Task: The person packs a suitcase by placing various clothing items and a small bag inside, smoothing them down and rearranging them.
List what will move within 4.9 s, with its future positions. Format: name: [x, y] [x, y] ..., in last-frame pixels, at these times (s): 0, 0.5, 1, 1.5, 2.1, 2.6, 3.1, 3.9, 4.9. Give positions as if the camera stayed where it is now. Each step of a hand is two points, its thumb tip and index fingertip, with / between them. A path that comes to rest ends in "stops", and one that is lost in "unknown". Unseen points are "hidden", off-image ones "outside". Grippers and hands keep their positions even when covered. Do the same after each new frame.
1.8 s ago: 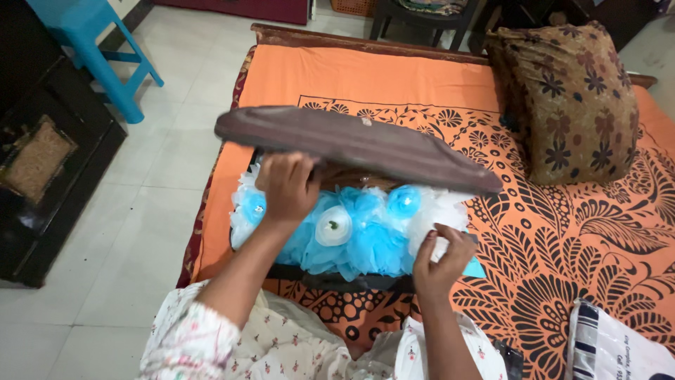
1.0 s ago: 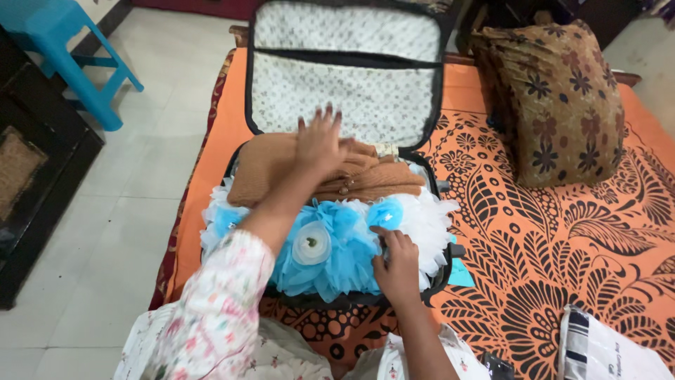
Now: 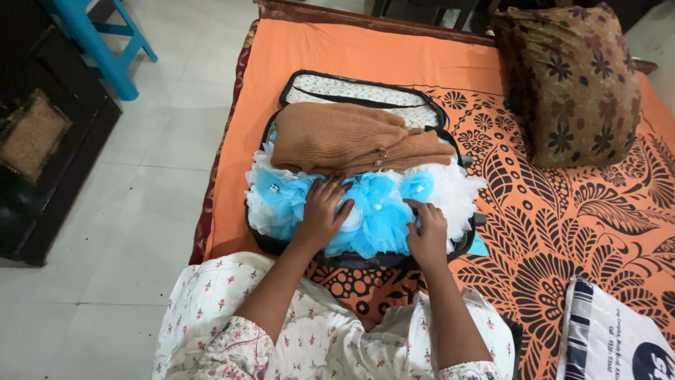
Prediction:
brown knitted sweater: [353, 140] [353, 140] [353, 140] [353, 140] [353, 140] [364, 134] [370, 133] [585, 207] [526, 261]
left hand: [352, 201]/[350, 184] [352, 201]/[351, 185] [351, 209]/[351, 195] [335, 239]/[332, 227] [286, 139]/[275, 155] [304, 108]/[296, 120] [324, 120]/[317, 113] [579, 304]/[601, 268] [375, 275]/[398, 244]
right hand: [412, 224]/[405, 201] [411, 223]/[407, 202] [412, 223]/[408, 200] [413, 218]/[411, 205] [414, 212]/[434, 186] [415, 214]/[431, 193] [415, 209]/[439, 187] [476, 193]/[548, 165] [479, 237]/[489, 226]

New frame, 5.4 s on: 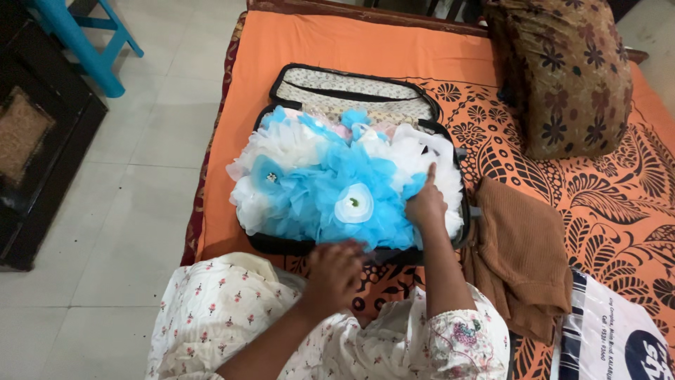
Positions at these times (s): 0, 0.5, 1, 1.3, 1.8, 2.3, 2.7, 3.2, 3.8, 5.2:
blue and white ruffled dress: [346, 182] [359, 176] [520, 178] [556, 203] [548, 225] [550, 237] stops
bulky folded black garment: hidden hidden [392, 188] [392, 188] [392, 188] [392, 188] [392, 183] [398, 182] [405, 181] [451, 200]
left hand: [358, 273]/[365, 256] [325, 240]/[308, 214] [325, 235]/[307, 208] [325, 233]/[310, 210] [326, 233]/[315, 213] [326, 231]/[316, 214] [326, 231]/[319, 214] [391, 208]/[353, 197] [385, 183]/[396, 189] [370, 206]/[391, 207]
right hand: [405, 196]/[424, 172] [439, 193]/[443, 186] [575, 262]/[566, 256] [578, 263]/[565, 255] [551, 256]/[599, 299] [384, 218]/[420, 171] [386, 228]/[430, 171] [395, 225]/[431, 175] [476, 180]/[475, 174] [498, 222]/[487, 219]

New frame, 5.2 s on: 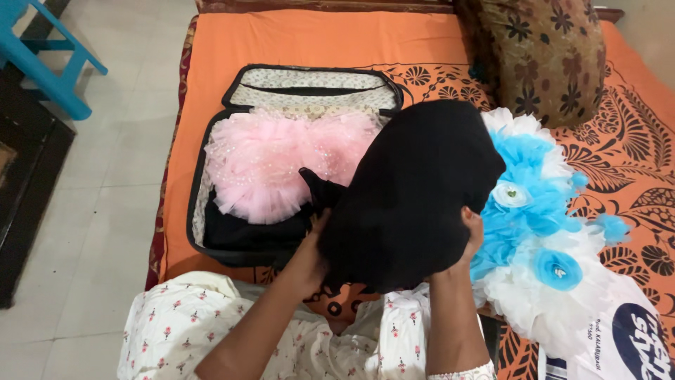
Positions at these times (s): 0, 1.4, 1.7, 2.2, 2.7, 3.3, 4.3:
bulky folded black garment: [411, 195] [500, 195] [508, 187] [442, 201] stops
pink tulle dress: [287, 158] [287, 158] [287, 158] [287, 158] [306, 162] [316, 223] [486, 125]
left hand: [328, 211]/[354, 208] [315, 242]/[308, 247] [316, 241]/[308, 247] [317, 237]/[314, 235] [287, 160]/[280, 143] [322, 309]/[315, 287] [316, 305]/[314, 283]
right hand: [467, 211]/[455, 209] [527, 220]/[525, 205] [531, 216]/[532, 214] [491, 194]/[536, 178] [457, 189]/[486, 168] [422, 181]/[420, 174] [620, 151]/[645, 137]

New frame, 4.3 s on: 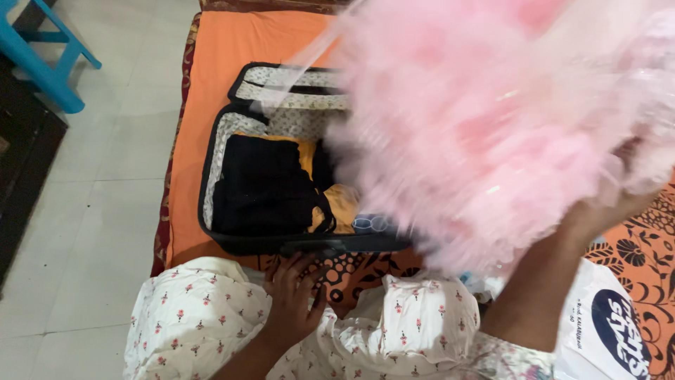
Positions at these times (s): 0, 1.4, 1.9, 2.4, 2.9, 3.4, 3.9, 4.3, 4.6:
pink tulle dress: [496, 121] [537, 197] stops
black garment with straps: [266, 186] [266, 186] [266, 186] [269, 174] [273, 181] [270, 176] [265, 173] [317, 176] [331, 200]
left hand: [326, 289]/[325, 267] [313, 263]/[309, 230] [313, 250]/[308, 232] [300, 240]/[303, 196] [269, 183]/[264, 181] [302, 224]/[294, 186] [257, 178]/[243, 175] [327, 202]/[321, 181] [380, 254]/[381, 231]
right hand: [623, 150]/[647, 138] [527, 172]/[561, 163] [354, 225]/[358, 209] [355, 232]/[355, 220] [353, 233]/[354, 223] [353, 231]/[354, 220] [351, 232]/[351, 221] [379, 187]/[360, 198] [373, 207]/[370, 203]

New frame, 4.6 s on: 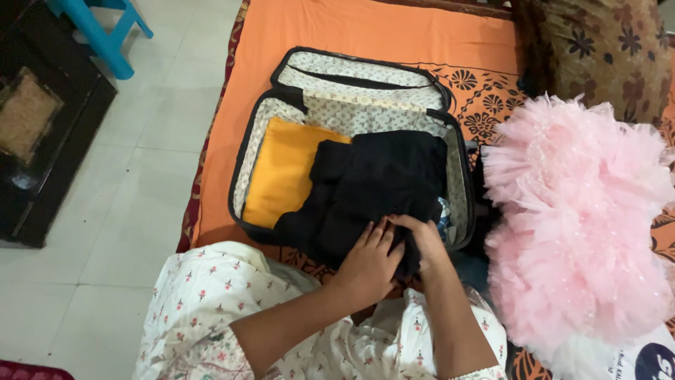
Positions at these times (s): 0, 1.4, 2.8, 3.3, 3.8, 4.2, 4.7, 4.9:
black garment with straps: [359, 211] [354, 330] [341, 319] [337, 309] [375, 294] stops
blue and white striped cloth: [442, 216] [442, 216] [442, 216] [442, 216] [413, 218] [419, 213] [389, 231] [328, 282]
left hand: [399, 266]/[402, 243] [290, 358]/[315, 332] [314, 265]/[314, 246] [370, 313]/[365, 297] [347, 258]/[354, 233] [344, 258]/[353, 232] [332, 239]/[334, 224] [298, 217]/[301, 206]
right hand: [395, 216]/[393, 212] [435, 302]/[433, 279] [384, 283]/[388, 269] [387, 283]/[400, 286] [404, 245]/[423, 197] [430, 214]/[437, 196] [431, 249]/[418, 201] [372, 297]/[327, 284]

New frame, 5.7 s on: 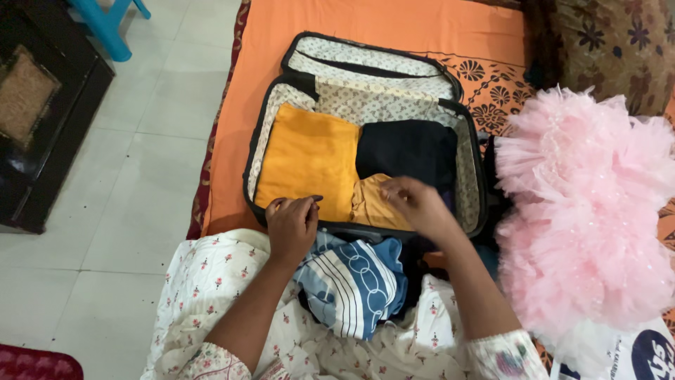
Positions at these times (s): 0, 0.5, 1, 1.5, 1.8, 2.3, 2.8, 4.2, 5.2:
small tan cloth: [377, 203] [374, 202] [425, 189] [351, 320] [347, 319] [346, 299] [346, 299] hidden hidden
folded navy-black garment: [407, 153] [407, 153] [407, 153] [407, 153] [407, 153] [407, 153] [406, 163] [351, 304] [348, 322]
right hand: [388, 198]/[386, 189] [376, 220]/[386, 196] [453, 182]/[450, 161] [338, 318]/[338, 266] [324, 327]/[319, 278] [378, 191]/[387, 164] [372, 190]/[388, 145] [337, 362]/[321, 320] [353, 288]/[374, 261]

